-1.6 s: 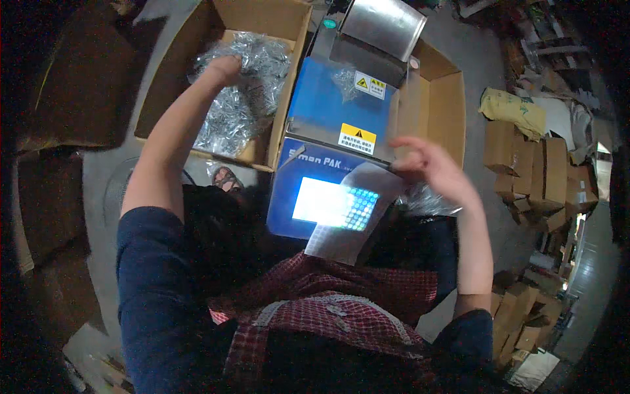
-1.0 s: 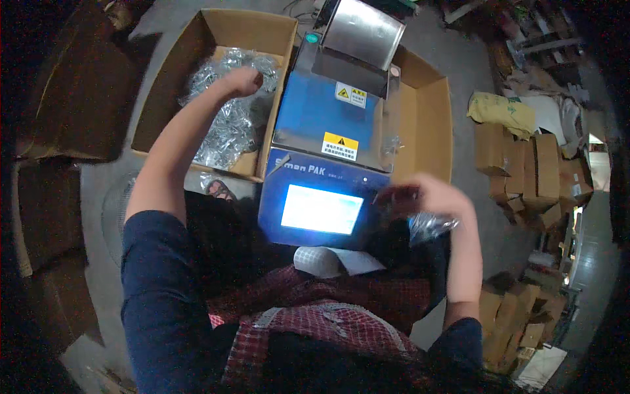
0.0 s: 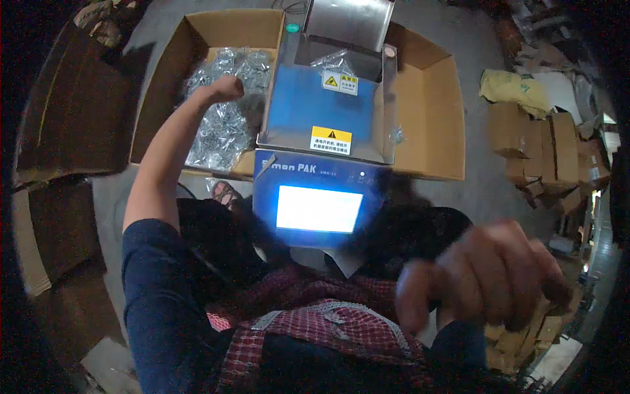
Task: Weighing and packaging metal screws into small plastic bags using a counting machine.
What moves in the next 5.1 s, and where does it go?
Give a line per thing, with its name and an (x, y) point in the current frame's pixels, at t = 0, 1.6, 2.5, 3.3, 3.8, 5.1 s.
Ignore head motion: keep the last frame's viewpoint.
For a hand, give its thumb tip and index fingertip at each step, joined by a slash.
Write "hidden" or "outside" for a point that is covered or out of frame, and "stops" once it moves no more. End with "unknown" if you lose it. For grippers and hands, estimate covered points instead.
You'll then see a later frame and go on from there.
small clear bag of screws: (396, 136) (396, 136) (434, 132) hidden hidden hidden
left hand: (239, 96)/(234, 96) (189, 87)/(188, 74) (168, 112)/(175, 96) (145, 174)/(147, 160) (163, 214)/(169, 203) (232, 244)/(232, 241)
right hand: (544, 297)/(554, 304) (402, 128)/(401, 120) (439, 136)/(435, 119) (389, 227)/(395, 217) (373, 211)/(375, 199) (433, 222)/(427, 216)

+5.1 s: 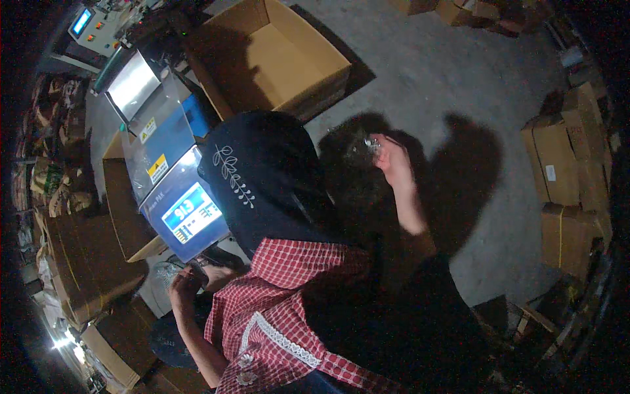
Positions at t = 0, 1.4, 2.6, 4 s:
small clear bag of screws: (362, 150) (168, 109) (186, 93) hidden
left hand: (189, 276)/(192, 274) (164, 270)/(166, 259) (117, 249)/(117, 238) (132, 252)/(125, 239)
right hand: (381, 137)/(372, 136) (158, 105)/(149, 88) (218, 77)/(231, 86) (266, 97)/(268, 98)

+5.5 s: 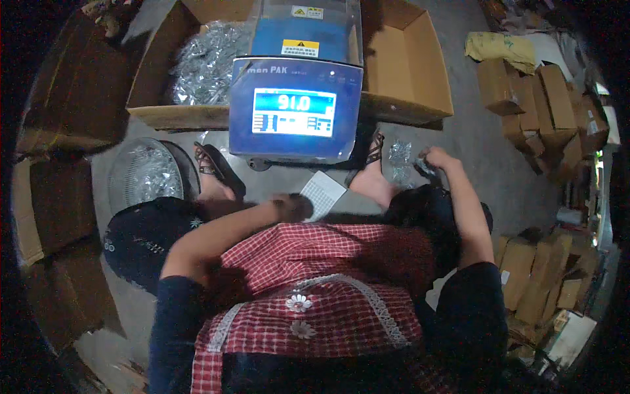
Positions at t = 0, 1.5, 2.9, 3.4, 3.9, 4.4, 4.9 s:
white gridded paper sheet: (322, 194) (322, 194) (322, 194) (322, 194) (322, 194) (322, 194) (335, 196)
small clear bag of screws: (426, 167) (399, 147) hidden hidden hidden hidden hidden
left hand: (303, 217)/(306, 210) (295, 212)/(292, 204) (288, 207)/(286, 203) (302, 212)/(301, 208) (300, 216)/(303, 207) (289, 216)/(291, 202) (308, 212)/(309, 202)
right hand: (433, 170)/(428, 168) (399, 141)/(399, 136) (395, 146)/(393, 147) (383, 156)/(382, 157) (394, 144)/(391, 145) (380, 104)/(381, 92) (382, 111)/(384, 108)

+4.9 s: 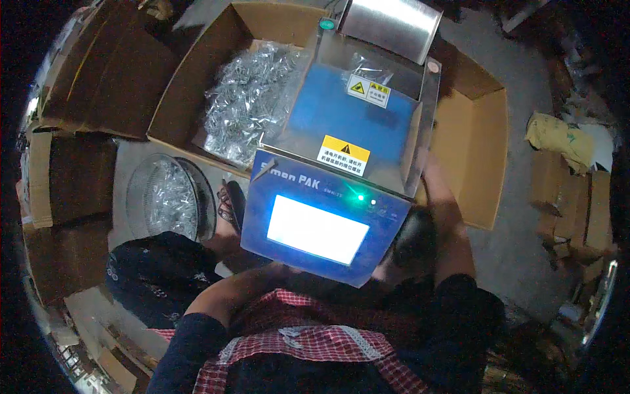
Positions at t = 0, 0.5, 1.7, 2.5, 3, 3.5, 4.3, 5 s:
white gridded paper sheet: (336, 276) (346, 274) (294, 278) stops
small clear bag of screws: hidden (450, 187) (435, 268) (414, 249) (422, 362) (407, 366) (353, 378) (328, 224)
left hand: (306, 263)/(310, 251) (345, 268)/(351, 258) (259, 284)/(259, 270) unknown
right hand: (412, 173)/(415, 168) (456, 190)/(457, 189) (451, 272)/(455, 269) (435, 253)/(437, 243) (445, 364)/(445, 350) outside outside/(318, 292) (389, 235)/(473, 116)

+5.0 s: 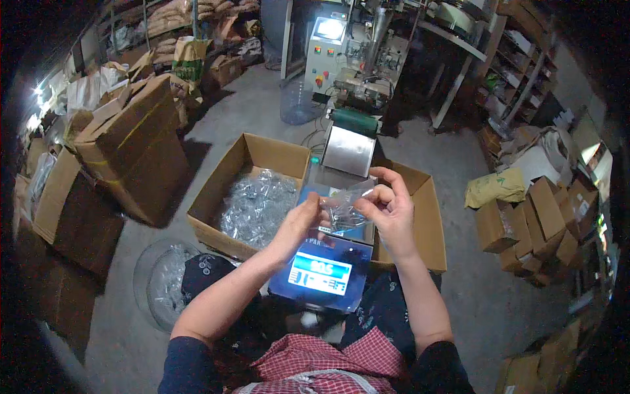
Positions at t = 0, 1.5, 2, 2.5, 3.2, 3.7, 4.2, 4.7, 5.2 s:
small clear bag of screws: (344, 208) (335, 205) (337, 220) (339, 218) (343, 228) (344, 240) (349, 235) (337, 241) (356, 242)
left hand: (317, 195)/(338, 208) (318, 207)/(322, 186) (321, 209)/(330, 202) (319, 204)/(330, 196) (336, 223)/(336, 210) (334, 233)/(334, 235) (339, 230)/(342, 228) (333, 224)/(334, 228) (335, 230)/(343, 231)
right hand: (359, 204)/(370, 175) (375, 210)/(370, 191) (362, 199)/(352, 207) (368, 205)/(353, 207) (352, 224)/(353, 205) (344, 225)/(341, 223) (354, 228)/(352, 228) (350, 238)/(346, 234) (356, 225)/(357, 230)

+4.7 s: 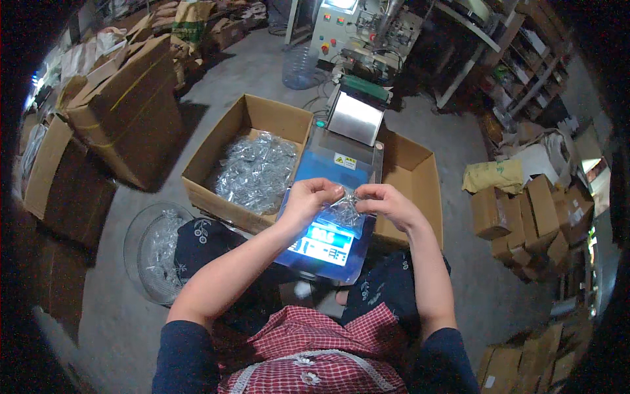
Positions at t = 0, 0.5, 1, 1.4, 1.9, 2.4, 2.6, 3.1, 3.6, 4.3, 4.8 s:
small clear bag of screws: (344, 209) (362, 211) (352, 216) (350, 215) (353, 218) (349, 227) (350, 221) (348, 218) (348, 217) (353, 216) (362, 225)
left hand: (340, 191)/(341, 195) (342, 197)/(350, 198) (341, 200)/(342, 192) (342, 208)/(340, 192) (344, 205)/(343, 190) (347, 213)/(348, 192) (346, 207)/(346, 186) (345, 196)/(343, 179) (342, 196)/(339, 179) (344, 219)/(352, 221) (351, 224)/(353, 226)
right hand: (358, 207)/(353, 202) (364, 194)/(364, 198) (352, 209)/(352, 200) (349, 201)/(352, 197) (356, 210)/(355, 203) (359, 224)/(360, 214) (361, 217)/(360, 207) (359, 212)/(359, 200) (353, 206)/(355, 199) (358, 216)/(355, 204) (366, 220)/(362, 201)

